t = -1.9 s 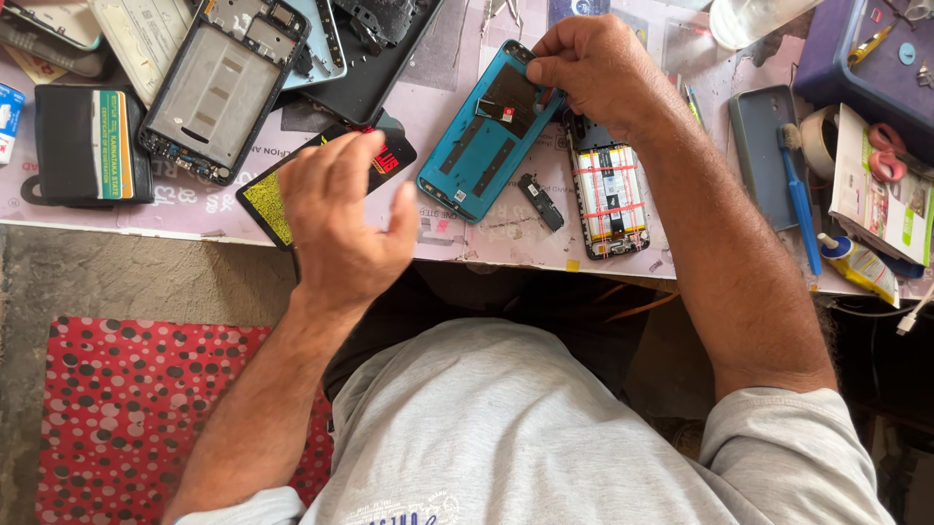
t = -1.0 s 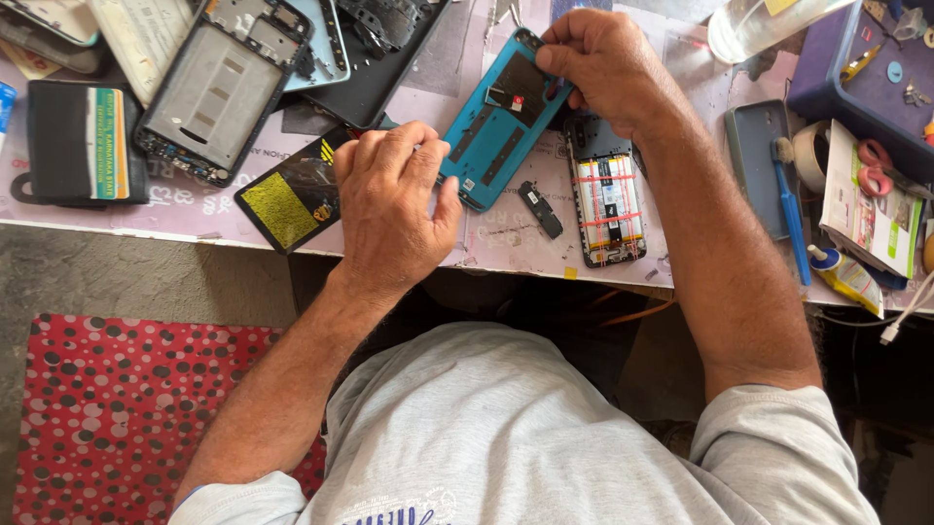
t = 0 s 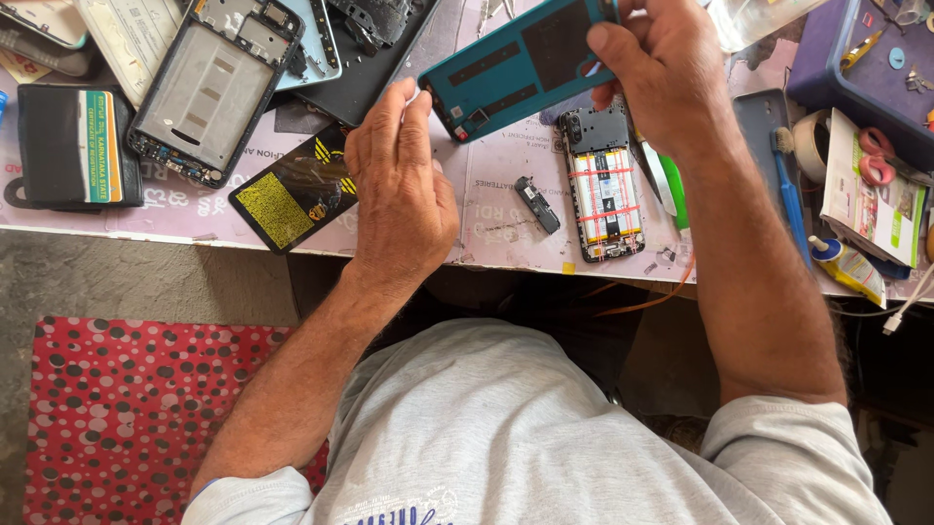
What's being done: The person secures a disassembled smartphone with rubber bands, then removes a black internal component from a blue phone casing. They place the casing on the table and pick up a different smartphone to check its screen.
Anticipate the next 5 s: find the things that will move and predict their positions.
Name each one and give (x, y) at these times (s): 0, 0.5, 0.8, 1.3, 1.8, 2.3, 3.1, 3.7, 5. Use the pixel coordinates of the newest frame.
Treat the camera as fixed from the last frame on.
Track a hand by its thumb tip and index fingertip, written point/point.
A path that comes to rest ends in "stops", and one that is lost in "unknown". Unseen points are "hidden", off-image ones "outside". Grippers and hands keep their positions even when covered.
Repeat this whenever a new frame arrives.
blue phone back cover: (518, 66) (526, 127) (516, 171) (527, 173) (531, 141) (528, 141) (444, 90) (544, 115) (609, 176)
left hand: (426, 165)/(419, 95) (419, 178)/(414, 99) (431, 168)/(430, 107) (400, 180)/(408, 98) (402, 181)/(406, 100) (402, 177)/(411, 97) (393, 97)/(406, 69) (522, 145)/(523, 121) (557, 178)/(556, 143)
right hand: (595, 29)/(597, 3) (595, 146)/(628, 138) (568, 207)/(593, 197) (607, 187)/(613, 206) (597, 162)/(613, 167) (597, 164)/(602, 159) (527, 221)/(543, 190) (614, 185)/(585, 157) (577, 238)/(640, 196)

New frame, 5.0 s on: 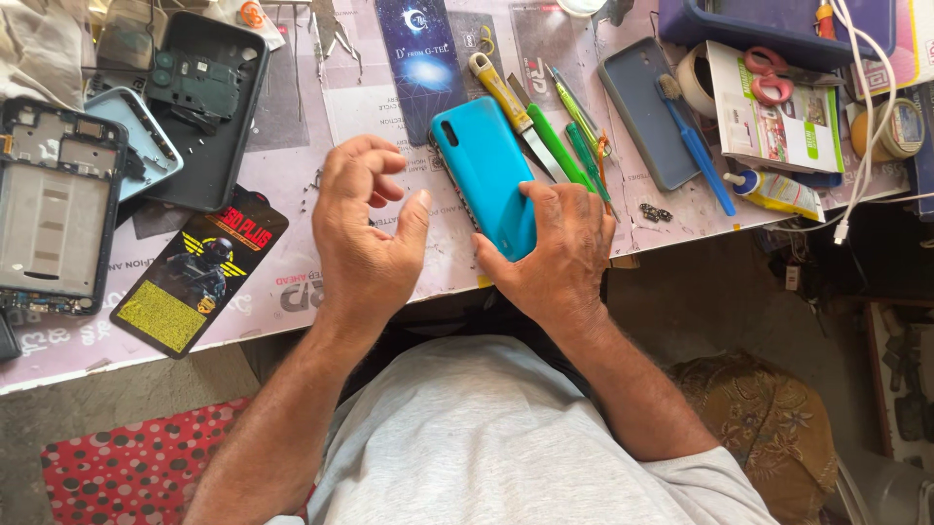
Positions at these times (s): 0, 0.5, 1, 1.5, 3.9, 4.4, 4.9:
blue phone back cover: (489, 175) (489, 180) (495, 182) (489, 185) hidden hidden (535, 230)
left hand: (422, 199)/(400, 168) (440, 210)/(425, 181) (491, 226)/(459, 150) (488, 232)/(465, 161) unknown
right hand: (481, 244)/(524, 187) (478, 252)/(521, 187) (485, 277)/(543, 194) (485, 281)/(551, 218) unknown

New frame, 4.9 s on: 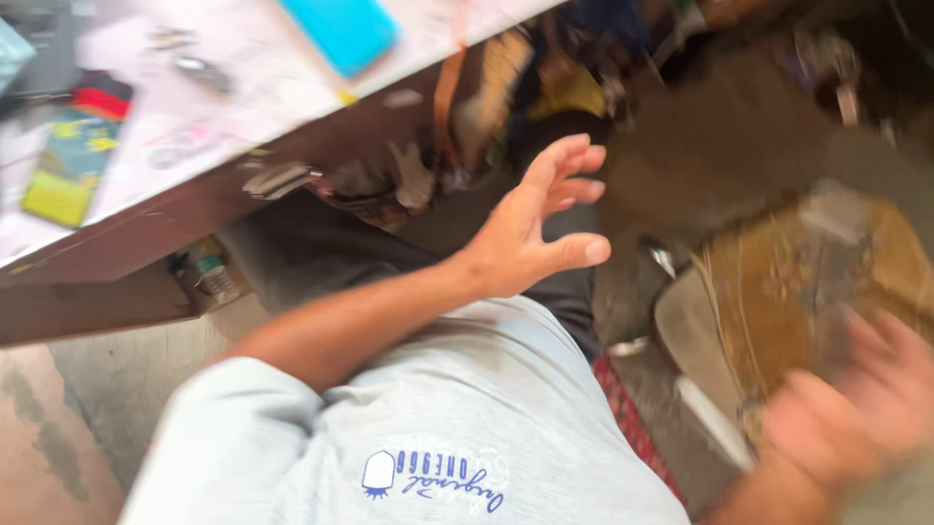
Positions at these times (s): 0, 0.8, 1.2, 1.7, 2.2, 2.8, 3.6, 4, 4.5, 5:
black smartphone: (835, 277) outside outside outside outside outside outside outside outside outside
left hand: (594, 245)/(582, 130) outside outside outside unknown
right hand: (746, 314)/(851, 256) outside outside outside outside outside outside outside outside outside

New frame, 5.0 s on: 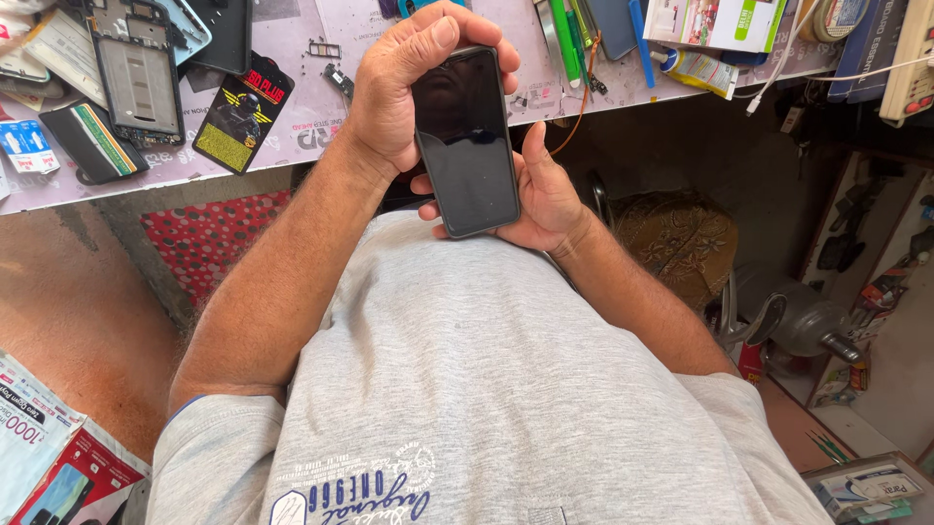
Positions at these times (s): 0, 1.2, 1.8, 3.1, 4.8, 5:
black smartphone: (466, 141) (485, 118) (472, 85) (466, 90) hidden (576, 8)
left hand: (444, 30)/(487, 41) (420, 8)/(513, 42) outside outside/(497, 7) (416, 45)/(423, 20) (388, 49)/(393, 23)
right hand: (545, 122)/(434, 145) (591, 84)/(449, 120) (510, 186)/(465, 95) (487, 191)/(468, 112) unknown

